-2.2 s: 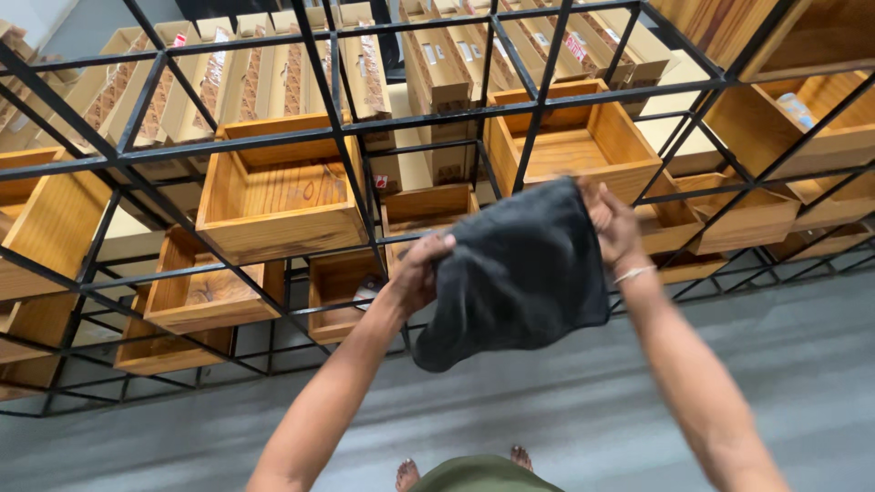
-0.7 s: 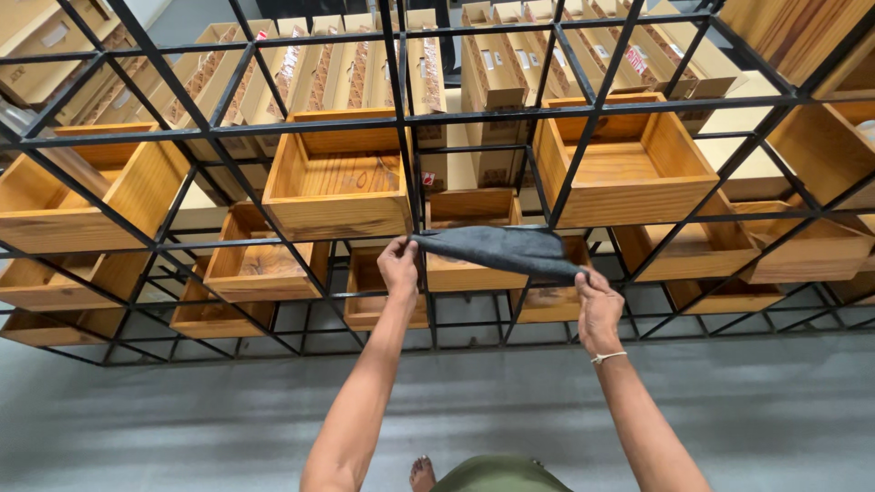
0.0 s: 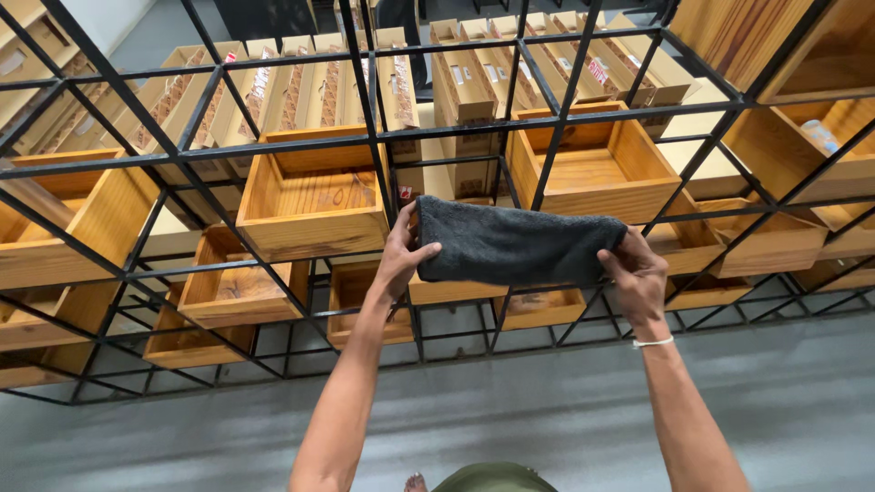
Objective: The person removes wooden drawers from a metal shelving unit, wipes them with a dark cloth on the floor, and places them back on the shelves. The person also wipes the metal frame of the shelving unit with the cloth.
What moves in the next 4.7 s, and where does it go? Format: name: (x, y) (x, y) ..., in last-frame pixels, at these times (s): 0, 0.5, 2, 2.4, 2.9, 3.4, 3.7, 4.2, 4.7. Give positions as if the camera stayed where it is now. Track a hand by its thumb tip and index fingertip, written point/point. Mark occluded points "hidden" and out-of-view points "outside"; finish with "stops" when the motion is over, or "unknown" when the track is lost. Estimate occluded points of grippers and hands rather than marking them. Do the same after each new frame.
dark grey cloth: (517, 246) (533, 274) (517, 310) (505, 284) (529, 291) (514, 256) (496, 249) (461, 262) (433, 196)
left hand: (442, 248)/(424, 199) (497, 275)/(473, 225) (474, 305)/(473, 300) (457, 268)/(459, 259) (496, 276)/(495, 226) (388, 302)/(386, 294) (381, 351)/(383, 343) (387, 206)/(356, 188) (404, 124)/(394, 114)
right hand: (598, 254)/(605, 226) (598, 310)/(546, 290) (554, 309)/(557, 301) (557, 280)/(559, 270) (595, 283)/(548, 272) (514, 265)/(517, 256) (474, 262)/(483, 238) (471, 286)/(452, 264) (439, 182)/(438, 176)

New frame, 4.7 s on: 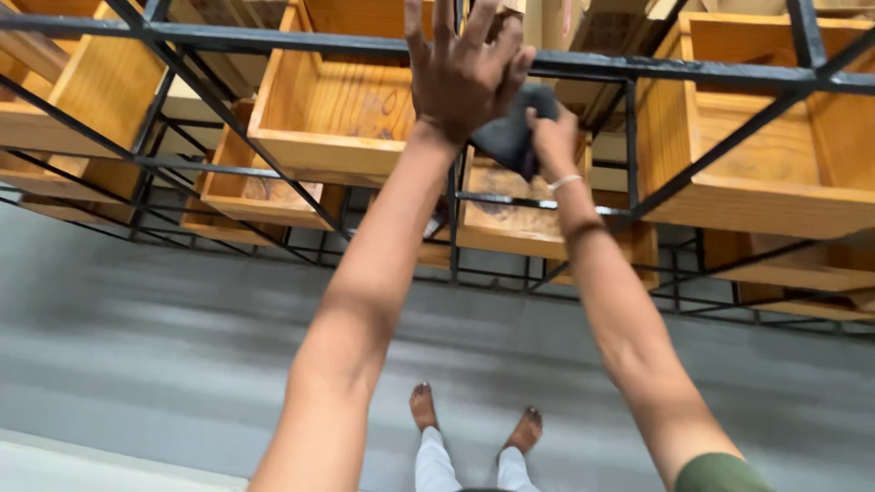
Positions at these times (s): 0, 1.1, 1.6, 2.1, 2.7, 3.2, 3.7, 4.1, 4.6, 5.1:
dark grey cloth: (517, 130) (587, 116) (526, 77) (489, 171) (631, 115) (624, 170) (628, 201) (720, 354) outside outside
wooden drawer: (766, 137) (766, 137) (766, 137) (766, 137) (766, 137) (766, 137) (766, 137) (766, 137) (790, 136) (765, 432)
left hand: (522, 46)/(508, 22) (516, 58)/(494, 58) (535, 58)/(509, 52) (536, 61)/(509, 62) (531, 72)/(507, 68) (539, 56)/(516, 60) (546, 31)/(525, 37) (729, 205)/(752, 188) (742, 204)/(740, 179) outside/(677, 482)
right hand: (531, 112)/(531, 102) (593, 112)/(603, 107) (472, 93)/(495, 72) (487, 119)/(476, 121) (607, 122)/(618, 110) (604, 147)/(624, 137) (618, 233)/(626, 210) (755, 342)/(749, 338) outside outside

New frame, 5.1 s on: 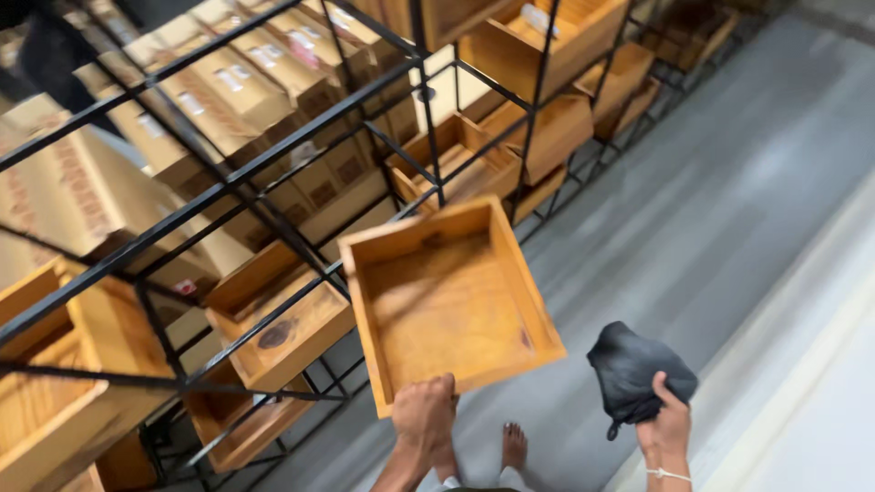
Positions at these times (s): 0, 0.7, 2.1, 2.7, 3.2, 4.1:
dark grey cloth: (636, 372) (568, 486) (566, 426) (560, 435) (554, 439) (483, 411)
wooden drawer: (448, 303) (517, 372) (527, 405) (523, 405) (522, 411) (536, 423)
left hand: (457, 393)/(446, 392) (488, 393)/(502, 369) (525, 348)/(529, 350) (516, 332)/(519, 351) (511, 329)/(513, 353) (527, 341)/(522, 358)
right hand: (658, 369)/(657, 357) outside (551, 410)/(576, 420) (553, 411)/(585, 409) (545, 411)/(571, 410) (456, 421)/(457, 399)

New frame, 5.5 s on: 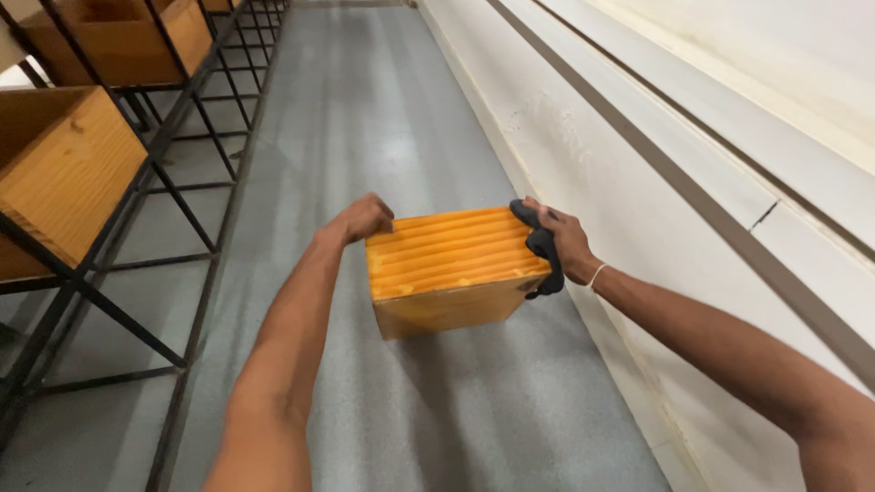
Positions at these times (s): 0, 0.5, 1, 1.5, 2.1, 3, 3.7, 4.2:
dark grey cloth: (540, 247) (551, 253) (535, 229) (449, 241) (474, 255) (470, 274) (508, 252) (429, 222)
wooden drawer: (454, 268) (445, 269) (447, 262) (432, 274) (388, 274) (384, 283) (381, 287) (385, 267)
left hand: (389, 227)/(379, 228) (532, 202)/(501, 214) (479, 176)/(457, 206) (390, 189)/(393, 197) (308, 208)/(324, 227) (346, 243)/(324, 243) (459, 210)/(436, 221) (389, 174)/(388, 197)
right hand: (539, 208)/(524, 207) (563, 237)/(543, 222) (554, 219)/(523, 183) (403, 233)/(413, 182) (469, 232)/(471, 202) (458, 240)/(457, 223) (532, 218)/(506, 219) (418, 201)/(415, 171)

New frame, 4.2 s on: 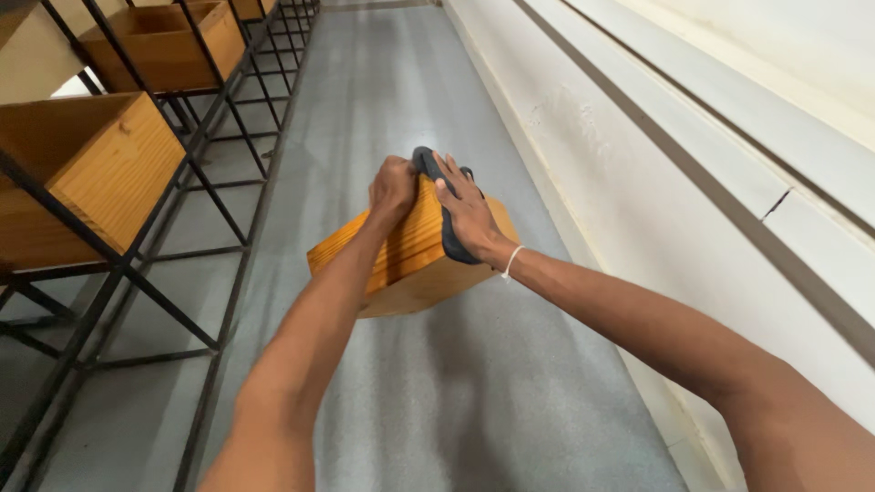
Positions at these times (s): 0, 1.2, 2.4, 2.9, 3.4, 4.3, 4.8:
dark grey cloth: (448, 205) (443, 269) (473, 217) (441, 210) (467, 222) (461, 239) (448, 217)
wooden drawer: (409, 249) (341, 266) (411, 244) (430, 247) (389, 252) (366, 256) (385, 248)
left hand: (414, 162)/(414, 184) (274, 218)/(260, 227) (445, 156)/(438, 175) (397, 143)/(403, 179) (329, 195)/(331, 205) (432, 195)/(416, 200) (412, 163)/(413, 180)
right hand: (438, 185)/(437, 158) (431, 239)/(427, 238) (466, 188)/(468, 161) (426, 196)/(426, 170) (456, 200)/(462, 177) (457, 210)/(447, 209) (433, 182)/(434, 157)

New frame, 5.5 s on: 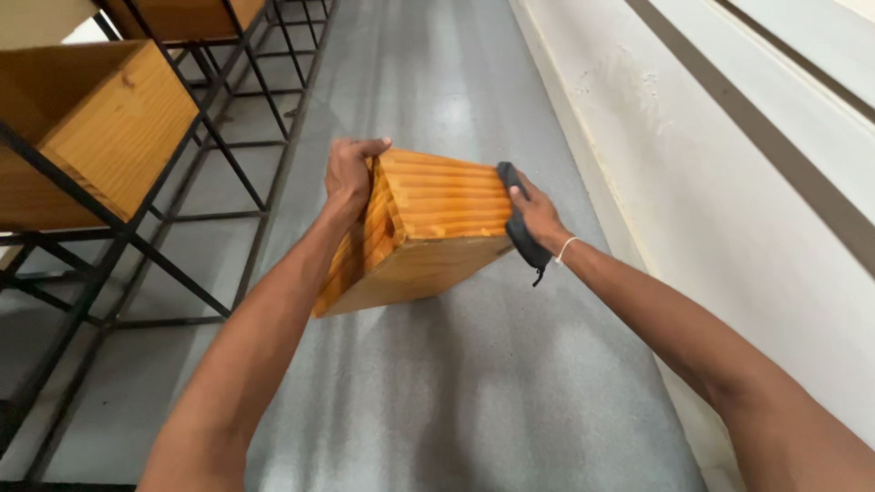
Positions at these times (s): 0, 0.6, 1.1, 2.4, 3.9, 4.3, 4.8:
dark grey cloth: (520, 219) (560, 90) (438, 187) (417, 282) (563, 230) (535, 243) (502, 354)
wooden drawer: (416, 232) (410, 241) (400, 240) (396, 238) (471, 276) (482, 298) (480, 291)
left hand: (384, 136)/(382, 156) (368, 122)/(367, 155) (353, 118)/(360, 156) (358, 122)/(358, 165) (548, 341)/(538, 327) (427, 267)/(406, 242) (420, 263)/(413, 249)
right hand: (512, 188)/(512, 170) (606, 37)/(566, 40) (450, 163)/(460, 134) (432, 268)/(439, 234) (568, 220)/(557, 212) (540, 242)/(532, 223) (474, 354)/(490, 328)

